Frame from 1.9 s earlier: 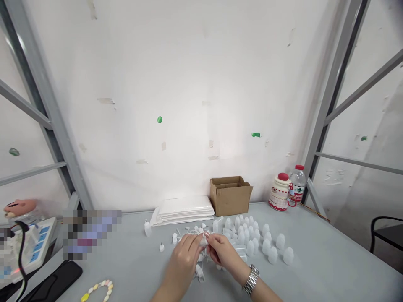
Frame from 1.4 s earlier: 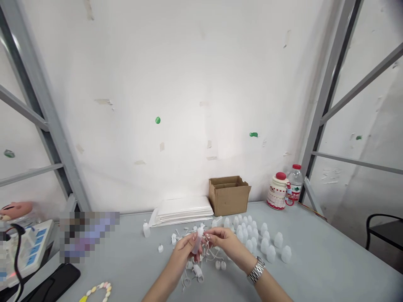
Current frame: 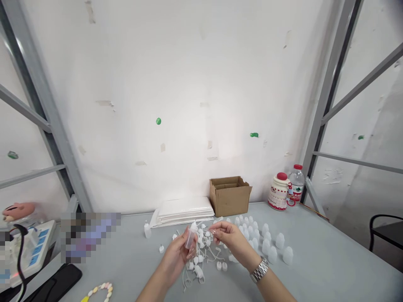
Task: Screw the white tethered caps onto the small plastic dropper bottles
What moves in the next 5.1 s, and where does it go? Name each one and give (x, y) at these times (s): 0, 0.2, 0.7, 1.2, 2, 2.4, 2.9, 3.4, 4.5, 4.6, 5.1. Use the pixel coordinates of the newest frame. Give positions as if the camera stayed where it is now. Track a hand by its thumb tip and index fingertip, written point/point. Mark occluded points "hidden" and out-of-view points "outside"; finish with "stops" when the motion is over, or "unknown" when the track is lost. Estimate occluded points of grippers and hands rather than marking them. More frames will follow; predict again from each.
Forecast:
small translucent dropper bottle with white cap: (191, 237) (192, 238) (197, 245) (204, 252) (203, 248) (203, 248) (203, 248) (203, 250) (134, 231) (136, 231) (140, 235)
left hand: (191, 228)/(197, 241) (192, 229)/(198, 242) (199, 232)/(205, 250) (204, 239)/(210, 258) (202, 237)/(208, 252) (202, 238)/(208, 253) (202, 238)/(209, 255) (202, 239)/(208, 254) (140, 228)/(138, 229) (141, 231)/(138, 231) (148, 234)/(135, 227)
right hand: (212, 230)/(211, 230) (214, 226)/(213, 228) (213, 225)/(210, 220) (215, 224)/(214, 225) (213, 229)/(210, 230) (213, 228)/(211, 229) (212, 228)/(210, 232) (210, 230)/(209, 235) (229, 221)/(226, 218) (230, 221)/(226, 219) (231, 221)/(228, 224)

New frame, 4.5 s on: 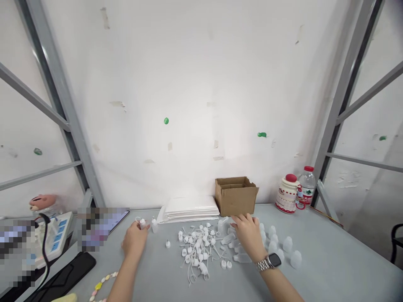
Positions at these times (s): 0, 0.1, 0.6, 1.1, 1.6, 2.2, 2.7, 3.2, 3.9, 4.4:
small translucent dropper bottle with white cap: (142, 226) (144, 226) (148, 230) stops
small translucent dropper bottle: hidden hidden hidden (231, 224) (204, 255) (201, 264) (202, 266) stops
left hand: (148, 223)/(146, 224) (149, 226)/(146, 226) (155, 230)/(143, 222) (171, 220)/(168, 215) unknown
right hand: (235, 221)/(231, 218) (235, 221)/(231, 219) (236, 221)/(234, 224) (229, 219)/(228, 219) (206, 251)/(203, 253) (204, 256)/(202, 258) stops

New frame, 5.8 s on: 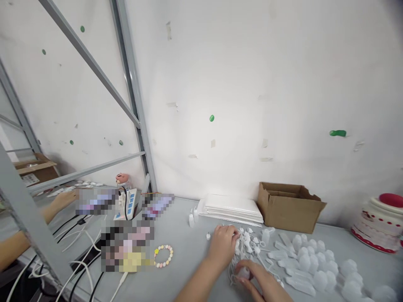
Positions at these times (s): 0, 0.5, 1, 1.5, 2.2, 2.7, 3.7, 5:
small translucent dropper bottle: (243, 276) (246, 261) (252, 254) (249, 254) (249, 253) (251, 247) (253, 249) (253, 254)
white tethered cap: hidden hidden (236, 226) (244, 237) (247, 242) (251, 237) stops
left hand: (236, 234)/(240, 235) (237, 231)/(241, 231) (238, 224)/(239, 221) (246, 235)/(245, 232) (248, 240)/(249, 238) (251, 239)/(255, 238) (250, 244)/(261, 240) (245, 240)/(257, 240)
right hand: (242, 277)/(236, 272) (244, 263)/(239, 255) (247, 257)/(248, 257) (245, 256)/(245, 257) (245, 256)/(243, 255) (247, 250)/(246, 256) (248, 250)/(247, 251) (256, 250)/(248, 258)

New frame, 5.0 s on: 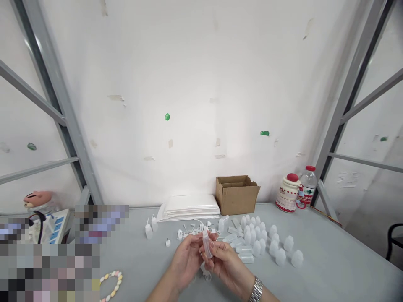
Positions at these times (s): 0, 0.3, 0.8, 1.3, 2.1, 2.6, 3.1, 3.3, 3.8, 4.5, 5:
right hand: (209, 242)/(203, 252) (210, 245)/(202, 254) (211, 239)/(206, 251) (209, 243)/(203, 253) (204, 244)/(205, 246) (204, 246)/(205, 250) (202, 249)/(204, 254) (201, 248)/(204, 251) (205, 243)/(208, 245) (204, 244)/(209, 244) (205, 244)/(205, 242)

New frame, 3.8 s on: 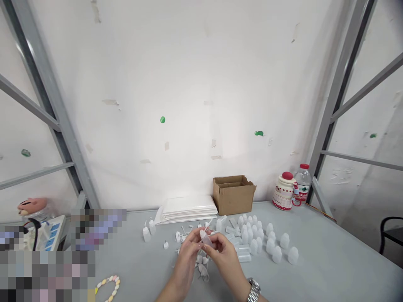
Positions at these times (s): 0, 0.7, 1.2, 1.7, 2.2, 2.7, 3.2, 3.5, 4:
small translucent dropper bottle: (207, 240) (206, 241) (204, 240) (204, 242) (204, 243) (203, 244) (203, 243) (200, 241) (197, 241)
white tethered cap: (203, 233) (203, 233) (202, 232) (200, 237) (200, 236) (201, 236) (201, 234) (195, 229) hidden
left hand: (203, 242)/(207, 229) (205, 238)/(209, 228) (203, 237)/(209, 228) (201, 237)/(210, 232) (199, 238)/(209, 235) (198, 237)/(209, 234) (198, 236)/(209, 232) (198, 229)/(201, 224) (195, 228)/(189, 229)
right hand: (202, 244)/(206, 245) (201, 244)/(206, 244) (202, 244)/(202, 242) (202, 246)/(205, 246) (198, 249)/(205, 250) (197, 251)/(204, 250) (201, 249)/(201, 250) (203, 241)/(198, 245) (209, 261)/(203, 258)

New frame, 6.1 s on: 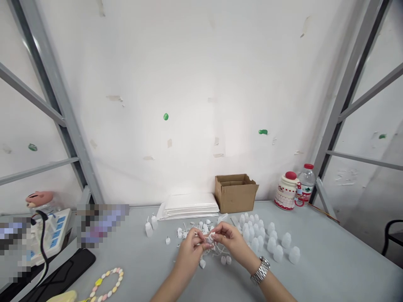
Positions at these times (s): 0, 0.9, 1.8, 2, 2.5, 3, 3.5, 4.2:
white tethered cap: (213, 234) (211, 236) (212, 236) (212, 235) (209, 240) (213, 231) (215, 235) (210, 226)
left hand: (208, 244)/(202, 241) (202, 244)/(203, 243) (209, 241)/(207, 225) (211, 238)/(212, 229) (206, 234)/(208, 230) (202, 225)/(206, 232) (205, 238)/(207, 232) (207, 237)/(208, 224)
right hand: (212, 233)/(213, 235) (213, 239)/(207, 236) (214, 235)/(211, 237) (213, 238)/(211, 240) (210, 240)/(210, 244) (216, 230)/(213, 232) (215, 228)/(220, 242) (227, 214)/(221, 217)

